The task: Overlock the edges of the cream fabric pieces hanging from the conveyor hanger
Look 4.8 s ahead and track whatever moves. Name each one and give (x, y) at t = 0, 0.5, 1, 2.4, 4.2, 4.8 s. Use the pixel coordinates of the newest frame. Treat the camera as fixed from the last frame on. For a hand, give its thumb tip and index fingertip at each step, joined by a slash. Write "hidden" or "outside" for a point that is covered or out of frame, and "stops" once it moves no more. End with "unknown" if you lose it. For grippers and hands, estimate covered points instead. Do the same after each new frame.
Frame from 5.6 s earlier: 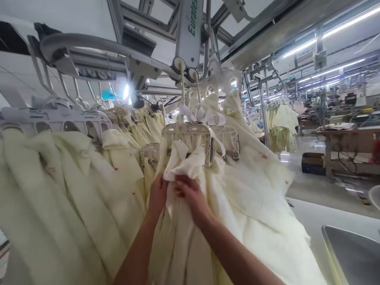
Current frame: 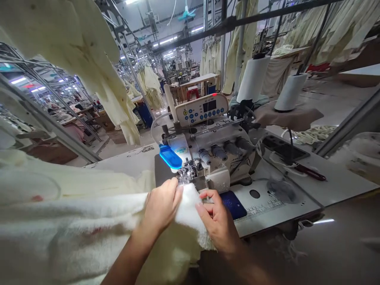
cream fleece garment piece: (107, 234) (113, 226) (120, 231) (113, 243) (75, 227) hidden
left hand: (179, 186)/(176, 193) (177, 181)/(176, 186) (187, 235)/(198, 228) (189, 238)/(199, 221) (177, 169)/(175, 158) unknown
right hand: (197, 202)/(198, 200) (196, 196)/(192, 186) (195, 227)/(196, 224) (221, 240)/(209, 241) unknown

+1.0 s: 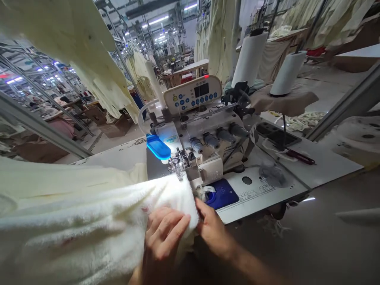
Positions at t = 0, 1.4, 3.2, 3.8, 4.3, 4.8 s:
cream fleece garment piece: (104, 230) (95, 243) (63, 226) hidden hidden hidden
left hand: (179, 226)/(190, 219) (182, 229)/(191, 211) (171, 161)/(168, 149) unknown
right hand: (189, 217)/(190, 214) (213, 229)/(201, 231) unknown

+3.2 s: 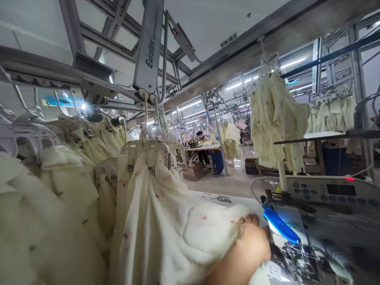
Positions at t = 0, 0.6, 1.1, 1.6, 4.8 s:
cream fleece garment piece: (178, 234) (157, 216) (157, 216) (157, 216) hidden
cream fleece garment piece: (74, 214) (74, 214) (109, 235) (104, 258) outside

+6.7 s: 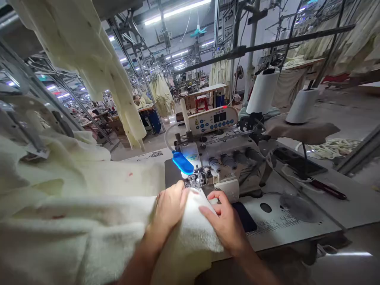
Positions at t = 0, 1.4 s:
cream fleece garment piece: (119, 234) (128, 247)
left hand: (185, 188)/(183, 197) (209, 266)/(217, 258)

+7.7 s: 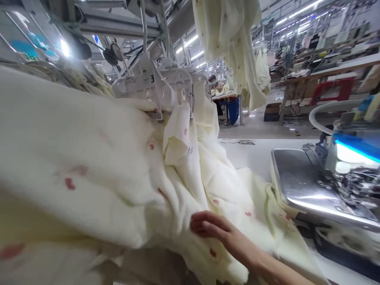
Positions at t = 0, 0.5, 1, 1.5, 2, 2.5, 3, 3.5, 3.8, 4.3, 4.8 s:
cream fleece garment piece: (113, 174) (162, 187) (215, 202) (220, 193) (231, 183) (225, 180) (245, 191) (271, 195) (244, 176) (250, 181) (247, 181)

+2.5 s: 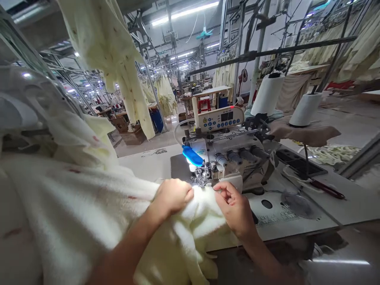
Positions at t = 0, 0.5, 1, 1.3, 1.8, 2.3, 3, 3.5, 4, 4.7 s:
cream fleece garment piece: (116, 218) (107, 243) (128, 235) (124, 210) (138, 206) (138, 206) (144, 216) (143, 220) (141, 220) (147, 213)
left hand: (188, 190)/(183, 198) (198, 215)/(197, 187) (142, 153)/(144, 155) (201, 193)/(196, 195) (194, 188)/(190, 195) (194, 182)/(190, 189) (201, 231)/(212, 226) (213, 250)/(221, 244) (215, 246)/(220, 237) (190, 208)/(200, 189)
right hand: (217, 192)/(215, 191) (198, 240)/(198, 254) (195, 207)/(199, 205) (205, 201)/(204, 205) (209, 200)/(214, 200) (211, 195)/(205, 192) (209, 228)/(212, 235) (222, 247)/(225, 268) (229, 240)/(223, 244) (217, 200)/(212, 198)

